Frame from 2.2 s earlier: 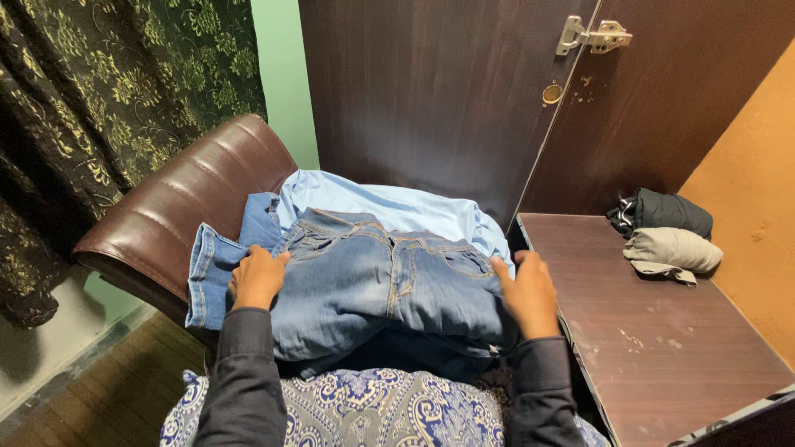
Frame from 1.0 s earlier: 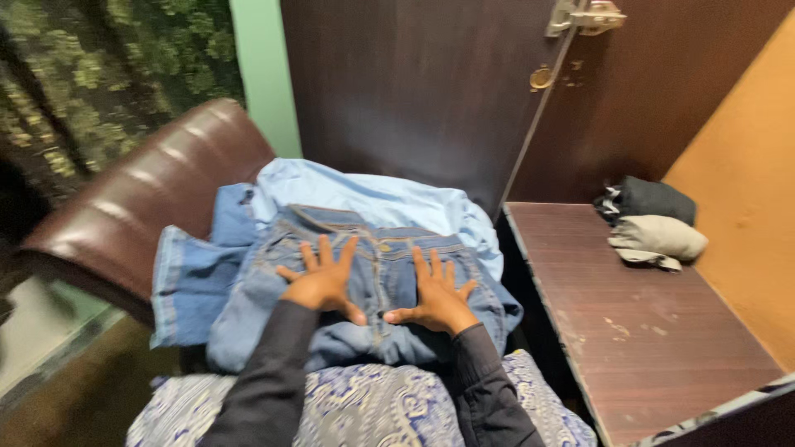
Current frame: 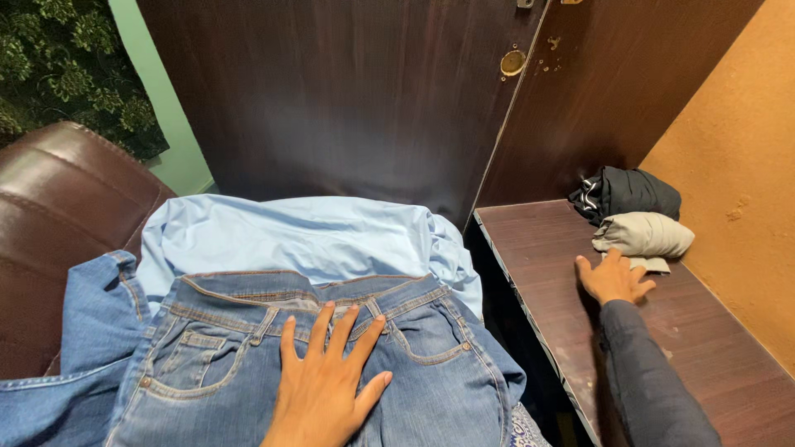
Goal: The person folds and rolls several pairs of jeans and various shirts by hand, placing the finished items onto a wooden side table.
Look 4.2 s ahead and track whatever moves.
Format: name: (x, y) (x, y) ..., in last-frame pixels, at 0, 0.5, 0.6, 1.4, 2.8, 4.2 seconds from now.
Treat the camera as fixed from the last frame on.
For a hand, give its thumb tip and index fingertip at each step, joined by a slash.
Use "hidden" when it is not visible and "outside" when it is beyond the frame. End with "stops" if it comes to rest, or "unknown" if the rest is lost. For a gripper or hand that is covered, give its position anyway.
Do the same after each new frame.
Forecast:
beige and black polo shirt: (643, 237) (572, 278) (556, 274) (466, 217) (380, 355) (334, 438)
left hand: (387, 375)/(381, 315) (386, 377)/(379, 314) (386, 378)/(379, 317) (373, 358)/(364, 307) (345, 332)/(355, 291) outside/(337, 381)
right hand: (578, 261)/(613, 257) (511, 252)/(524, 221) (519, 271)/(539, 231) (468, 184)/(506, 170) (410, 325)/(413, 300) (340, 441)/(326, 350)

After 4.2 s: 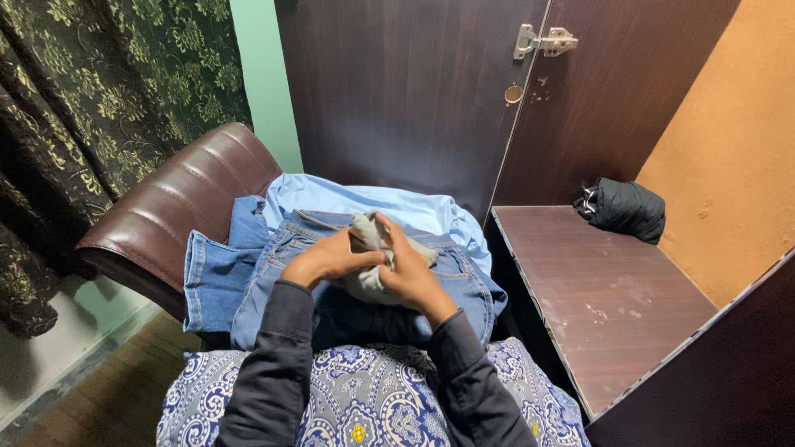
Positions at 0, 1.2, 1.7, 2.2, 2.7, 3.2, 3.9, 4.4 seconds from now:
beige and black polo shirt: (379, 261) (393, 126) (389, 75) (373, 77) (374, 166) (372, 248) (369, 292) (369, 278)
left hand: (385, 260)/(381, 247) (315, 15)/outside outside outside outside (217, 95)/(233, 103) (291, 278)/(308, 252) (292, 198)/(294, 197)
right hand: (381, 266)/(379, 218) (459, 50)/outside outside outside outside (516, 129)/(498, 130) (434, 273)/(424, 244) (422, 218)/(428, 223)

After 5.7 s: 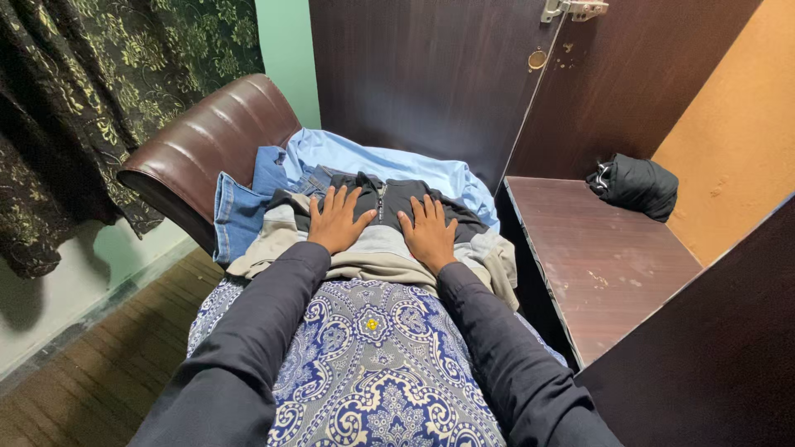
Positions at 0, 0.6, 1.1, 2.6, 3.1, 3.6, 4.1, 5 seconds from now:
black shirt with white trim: (635, 186) (635, 186) (635, 186) (635, 186) (611, 169) (556, 180) (546, 198) (416, 167)
left hand: (373, 215)/(357, 188) (374, 215)/(358, 187) (410, 192)/(404, 162) (443, 207)/(437, 187) (442, 203)/(437, 184) (445, 198)/(439, 182) (444, 201)/(437, 187) (379, 144)/(386, 152)
right hand: (400, 218)/(414, 199) (403, 217)/(417, 198) (407, 216)/(418, 196) (549, 199)/(584, 190) (546, 195)/(578, 185) (487, 183)/(507, 180) (531, 206)/(554, 182) (435, 183)/(437, 174)

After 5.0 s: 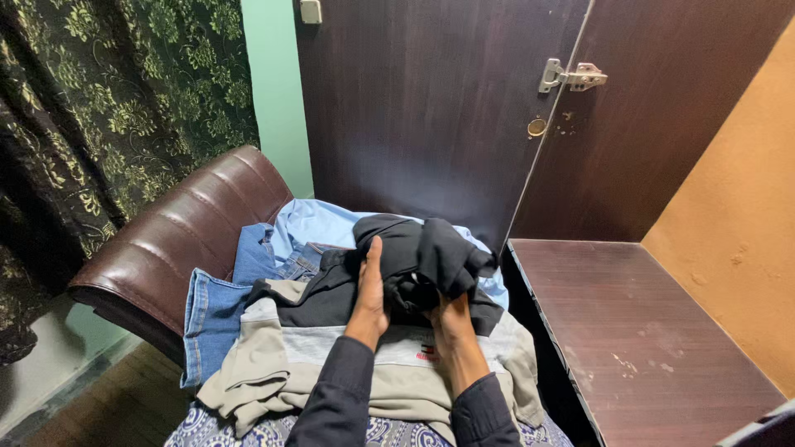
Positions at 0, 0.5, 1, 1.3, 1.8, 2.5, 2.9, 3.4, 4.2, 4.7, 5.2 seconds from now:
black shirt with white trim: (420, 261) (409, 262) (429, 263) (440, 270) (367, 259) (362, 300) (363, 300) (379, 305) (365, 298) (363, 298) (375, 297)
left hand: (379, 243)/(387, 243) (387, 246)/(380, 239) (404, 238)/(410, 221) (393, 260)/(415, 249) (329, 234)/(295, 221) (395, 263)/(402, 249) (398, 286)/(401, 248) (430, 300)/(428, 276) (379, 255)/(400, 250) (430, 301)/(415, 259) (329, 245)/(341, 239)
right hand: (443, 279)/(444, 265) (512, 257)/(530, 253) (455, 272)/(436, 270) (464, 285)/(471, 254) (447, 268)/(437, 254) (489, 265)/(456, 262) (445, 284)/(428, 284) (513, 287)/(530, 269) (402, 303)/(423, 247) (425, 290)/(442, 240) (474, 280)/(476, 240)

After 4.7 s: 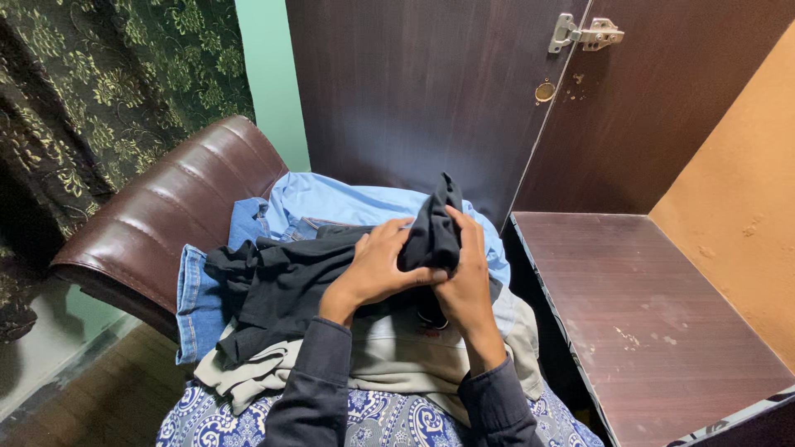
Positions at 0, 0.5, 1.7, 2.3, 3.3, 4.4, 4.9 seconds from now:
black shirt with white trim: (366, 271) (378, 270) (380, 282) (413, 241) (421, 43) (403, 254) (376, 343)
left hand: (435, 273)/(420, 231) (330, 216)/(343, 210) (307, 216)/(314, 208) (313, 172)/(320, 158) outside (218, 76)/(249, 102) (291, 295)/(311, 234)
right hand: (430, 263)/(448, 211) (482, 252)/(485, 210) (467, 292)/(481, 265) (558, 197)/(550, 183) outside (638, 95)/(614, 101) (490, 277)/(485, 238)

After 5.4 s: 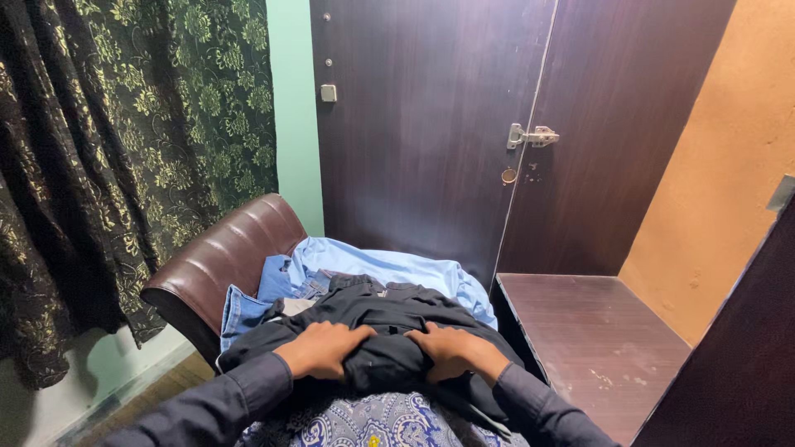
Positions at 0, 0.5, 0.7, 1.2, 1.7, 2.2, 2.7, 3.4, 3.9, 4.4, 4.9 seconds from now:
black shirt with white trim: (385, 348) (387, 300) (388, 335) stops
left hand: (341, 380)/(376, 332) (357, 284)/(368, 266) (354, 363)/(379, 298) (381, 320)/(370, 290) (384, 320)/(370, 293) (384, 320)/(369, 295) (383, 319)/(369, 290) (391, 262)/(385, 245) (376, 265)/(366, 255) (342, 240)/(347, 250) (316, 266)/(335, 261)
right hand: (434, 384)/(404, 333) (433, 297)/(417, 268) (410, 347)/(411, 308) (402, 322)/(414, 295) (402, 324)/(414, 299) (402, 324)/(414, 300) (405, 327)/(417, 301) (405, 256)/(412, 257) (392, 289)/(398, 279) (437, 244)/(426, 254) (463, 280)/(437, 270)

